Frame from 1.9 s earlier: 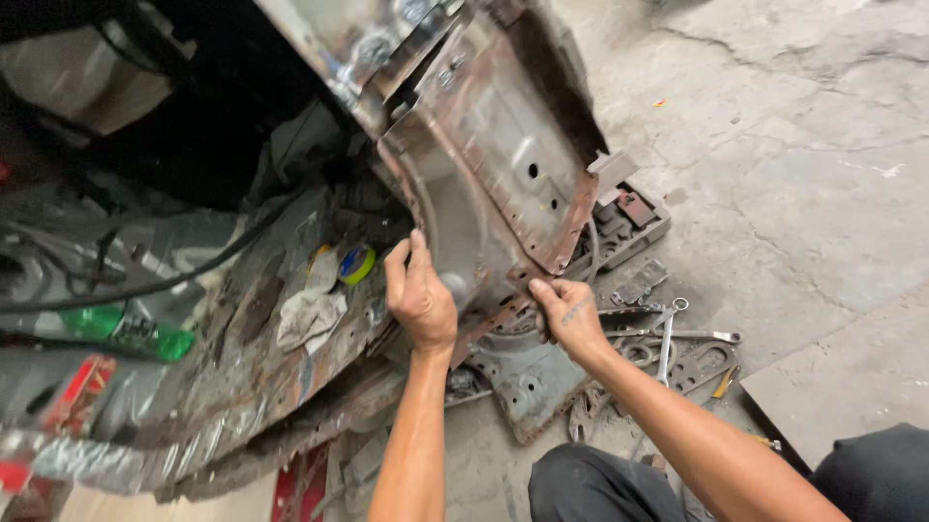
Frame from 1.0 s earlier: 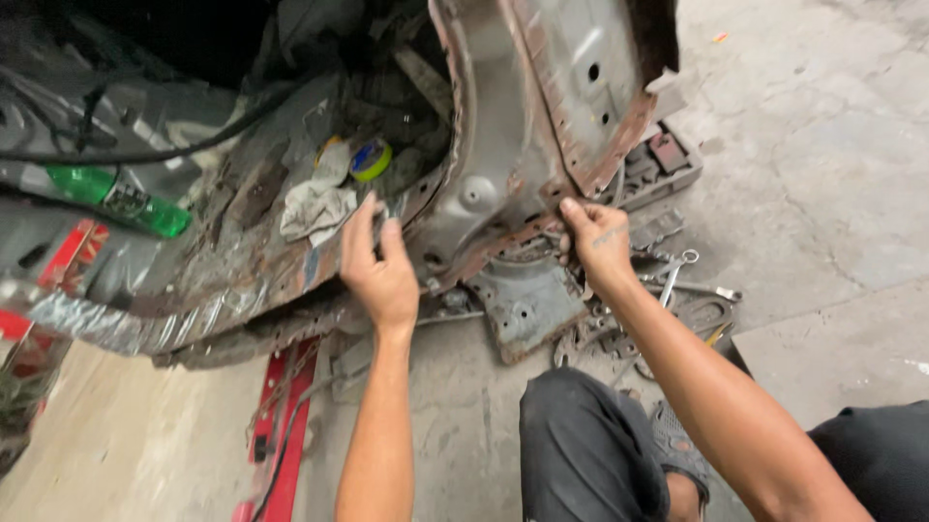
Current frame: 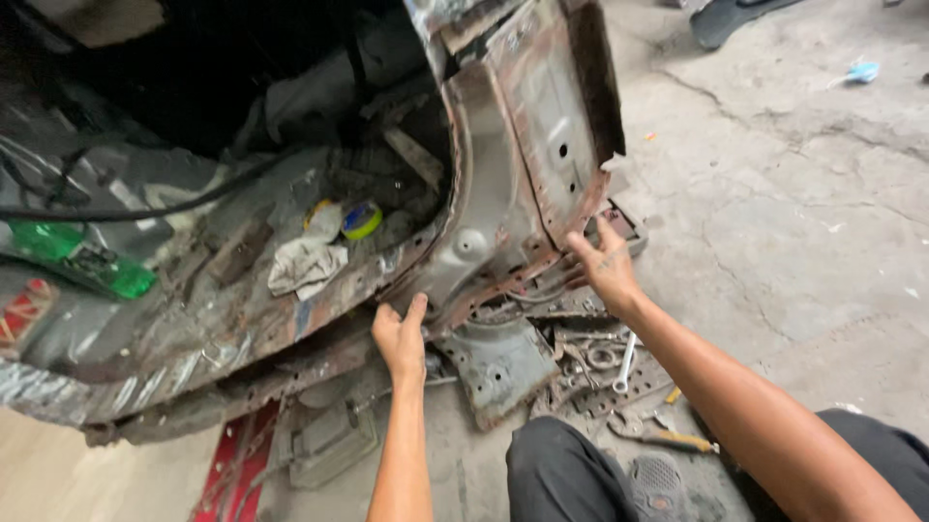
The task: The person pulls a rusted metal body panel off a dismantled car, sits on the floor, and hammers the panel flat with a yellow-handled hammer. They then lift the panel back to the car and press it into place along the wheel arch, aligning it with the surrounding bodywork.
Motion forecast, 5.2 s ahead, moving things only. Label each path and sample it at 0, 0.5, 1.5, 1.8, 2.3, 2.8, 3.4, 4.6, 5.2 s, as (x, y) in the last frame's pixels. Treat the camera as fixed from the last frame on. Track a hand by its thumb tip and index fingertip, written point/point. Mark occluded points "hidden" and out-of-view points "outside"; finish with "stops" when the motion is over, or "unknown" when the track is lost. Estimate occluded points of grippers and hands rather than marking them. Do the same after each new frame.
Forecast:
rusted gray metal body panel: (511, 174) (509, 171) (506, 169) (511, 173) (511, 223) (507, 220) (504, 216) (497, 182) (506, 174)
left hand: (421, 296)/(407, 316) (411, 291)/(404, 307) (406, 291)/(402, 279) (405, 292)/(412, 282) (411, 307)/(415, 310) (398, 312)/(401, 332) (408, 342)/(405, 332) (413, 299)/(416, 324) (409, 294)/(412, 313)
right hand: (570, 238)/(584, 216) (564, 243)/(576, 215) (554, 235)/(587, 209) (555, 237)/(578, 209) (553, 243)/(582, 215) (555, 242)/(587, 214) (556, 236)/(578, 214) (553, 236)/(565, 213) (554, 234)/(564, 211)

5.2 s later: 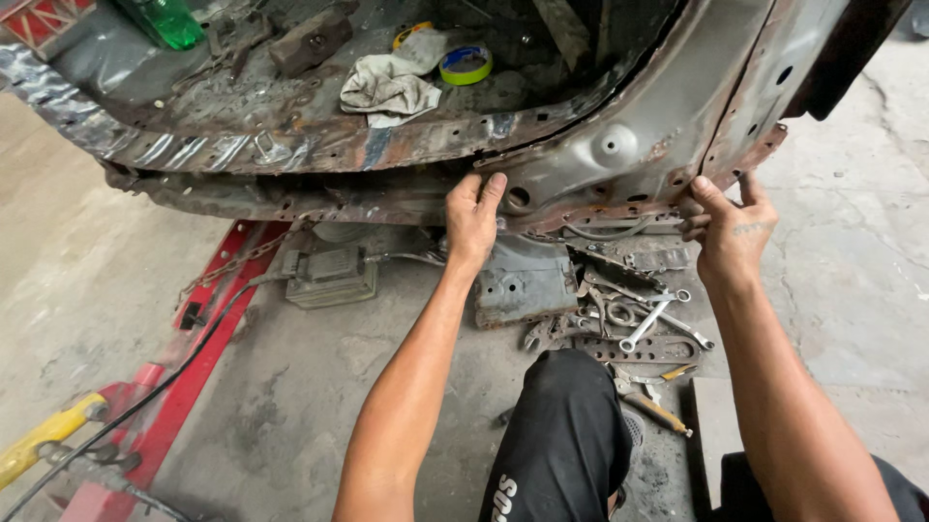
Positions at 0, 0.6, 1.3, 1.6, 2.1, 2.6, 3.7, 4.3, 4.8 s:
rusted gray metal body panel: (690, 80) (694, 80) (683, 76) (680, 82) (672, 80) (656, 86) (682, 78) stops
left hand: (501, 175)/(491, 197) (506, 170)/(503, 172) (496, 169)/(489, 189) (494, 169)/(488, 187) (490, 172)/(481, 185) (479, 174)/(460, 199) (502, 169)/(490, 189) (500, 171)/(489, 190) (495, 170)/(483, 194)
right hand: (697, 180)/(716, 157) (696, 182)/(732, 162) (689, 182)/(728, 162) (684, 185)/(741, 167) (683, 185)/(733, 173) (684, 192)/(722, 177) (692, 183)/(708, 173) (691, 183)/(726, 166) (686, 182)/(735, 167)

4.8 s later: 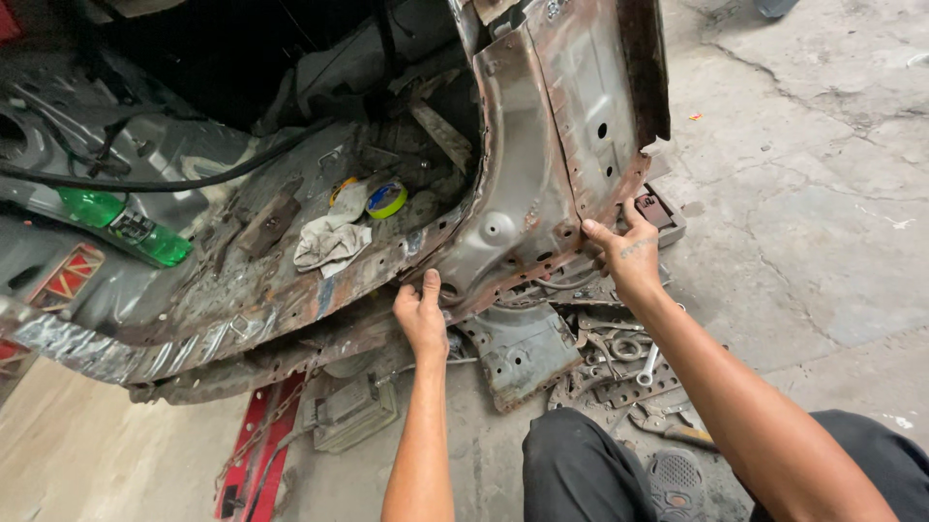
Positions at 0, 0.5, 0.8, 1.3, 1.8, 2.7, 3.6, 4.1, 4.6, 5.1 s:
left hand: (431, 272)/(431, 294) (430, 272)/(427, 298) (427, 272)/(425, 297) (426, 272)/(425, 295) (425, 272)/(423, 297) (425, 274)/(422, 300) (426, 274)/(428, 291) (425, 274)/(426, 295) (425, 274)/(422, 301) (423, 275)/(416, 306)
right hand: (584, 224)/(624, 195) (582, 224)/(616, 197) (582, 225)/(615, 197) (582, 225)/(610, 200) (581, 223)/(604, 200) (581, 224)/(603, 200) (582, 226)/(613, 201) (581, 225)/(612, 200) (581, 227)/(616, 201) (582, 228)/(608, 202)

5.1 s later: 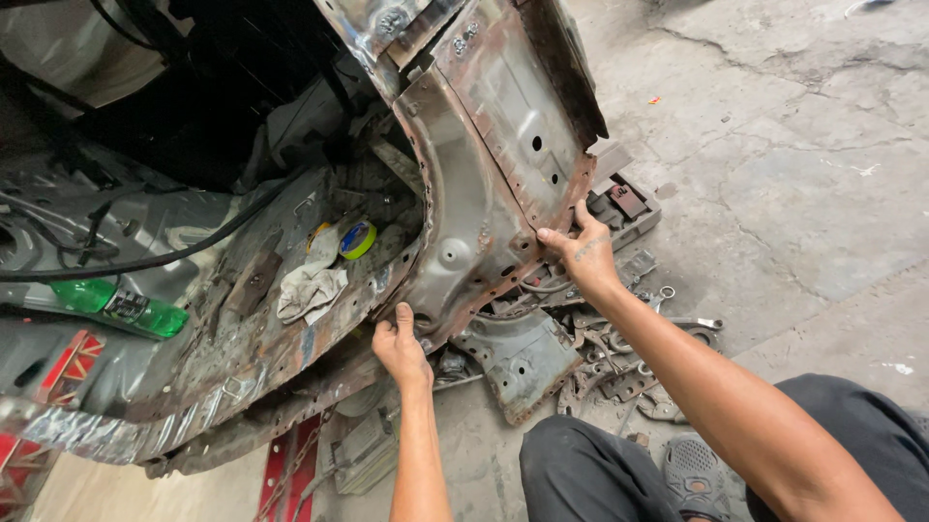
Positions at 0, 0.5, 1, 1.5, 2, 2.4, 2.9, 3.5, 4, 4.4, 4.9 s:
rusted gray metal body panel: (482, 174) (482, 177) (482, 180) (490, 186) (494, 185) (494, 194) (493, 191) (493, 178) (492, 165) (494, 177) (493, 196)
left hand: (401, 305)/(400, 336) (401, 307)/(399, 339) (401, 310)/(406, 330) (411, 317)/(410, 324) (413, 310)/(413, 328) (412, 310)/(410, 326) (406, 310)/(412, 303) (405, 304)/(416, 310) (404, 300)/(415, 303) stops
right hand: (541, 234)/(564, 204) (542, 235)/(566, 203) (542, 235)/(562, 207) (544, 235)/(567, 202) (550, 229)/(577, 196) (549, 228)/(571, 200) (548, 228)/(560, 202) (548, 228)/(564, 198) (549, 225)/(569, 193) (551, 224)/(566, 184) (552, 225)/(564, 187)

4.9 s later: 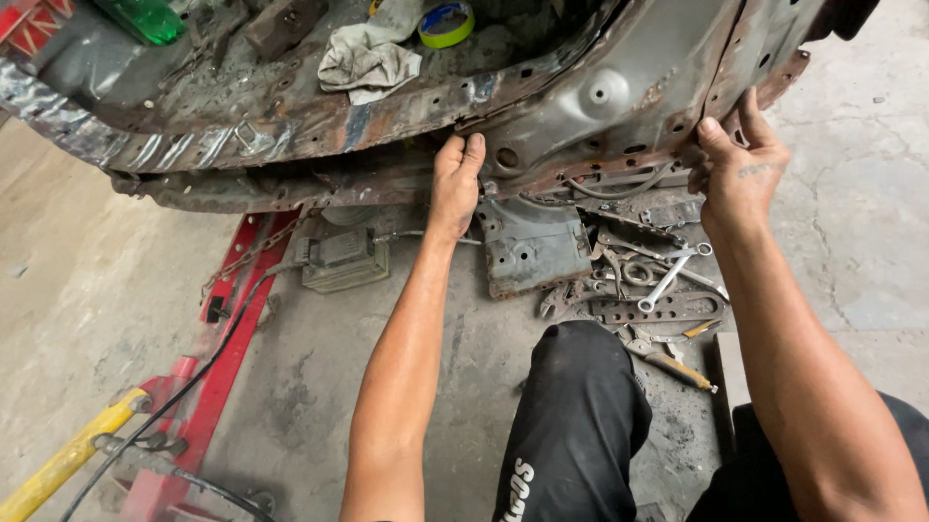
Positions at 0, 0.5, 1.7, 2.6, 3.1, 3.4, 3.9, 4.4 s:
rusted gray metal body panel: (665, 46) (657, 71) (655, 67) (645, 89) (645, 87) (636, 86) (664, 35) (654, 14)
left hand: (482, 129)/(495, 131) (489, 138)/(493, 142) (487, 139)/(475, 162) (495, 161)/(474, 167) (492, 161)/(479, 156) (489, 165)/(466, 174) (474, 168)/(452, 175) (463, 167)/(438, 173)
right hand: (703, 122)/(744, 81) (707, 123)/(740, 82) (698, 136)/(744, 86) (692, 152)/(756, 90) (690, 154)/(761, 88) (689, 153)/(757, 89) (677, 152)/(753, 96) (676, 142)/(756, 81)

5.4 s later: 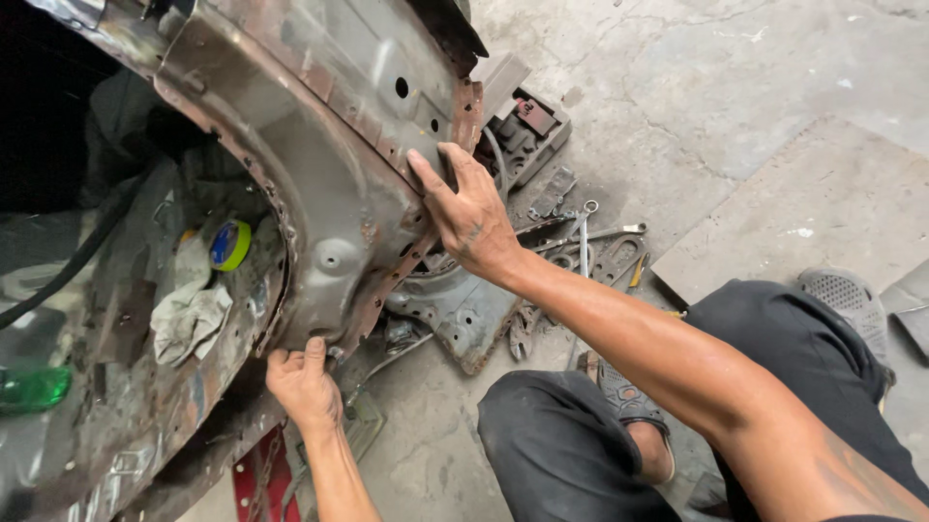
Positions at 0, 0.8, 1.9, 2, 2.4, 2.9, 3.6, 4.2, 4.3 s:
rusted gray metal body panel: (334, 145) (331, 142) (350, 188) (351, 193) (375, 212) (378, 204) (384, 216) stops
left hand: (319, 339)/(303, 350) (318, 341)/(302, 347) (329, 328)/(303, 334) (331, 328)/(303, 333) (334, 321)/(310, 322) (334, 314)/(323, 319) (332, 314)/(320, 317) stops
right hand: (434, 197)/(417, 152) (442, 202)/(407, 159) (466, 179)/(421, 152) (466, 182)/(422, 153) (457, 190)/(427, 160) (465, 187)/(428, 151) (472, 186)/(435, 160) (462, 186)/(420, 159) (459, 187)/(422, 157)

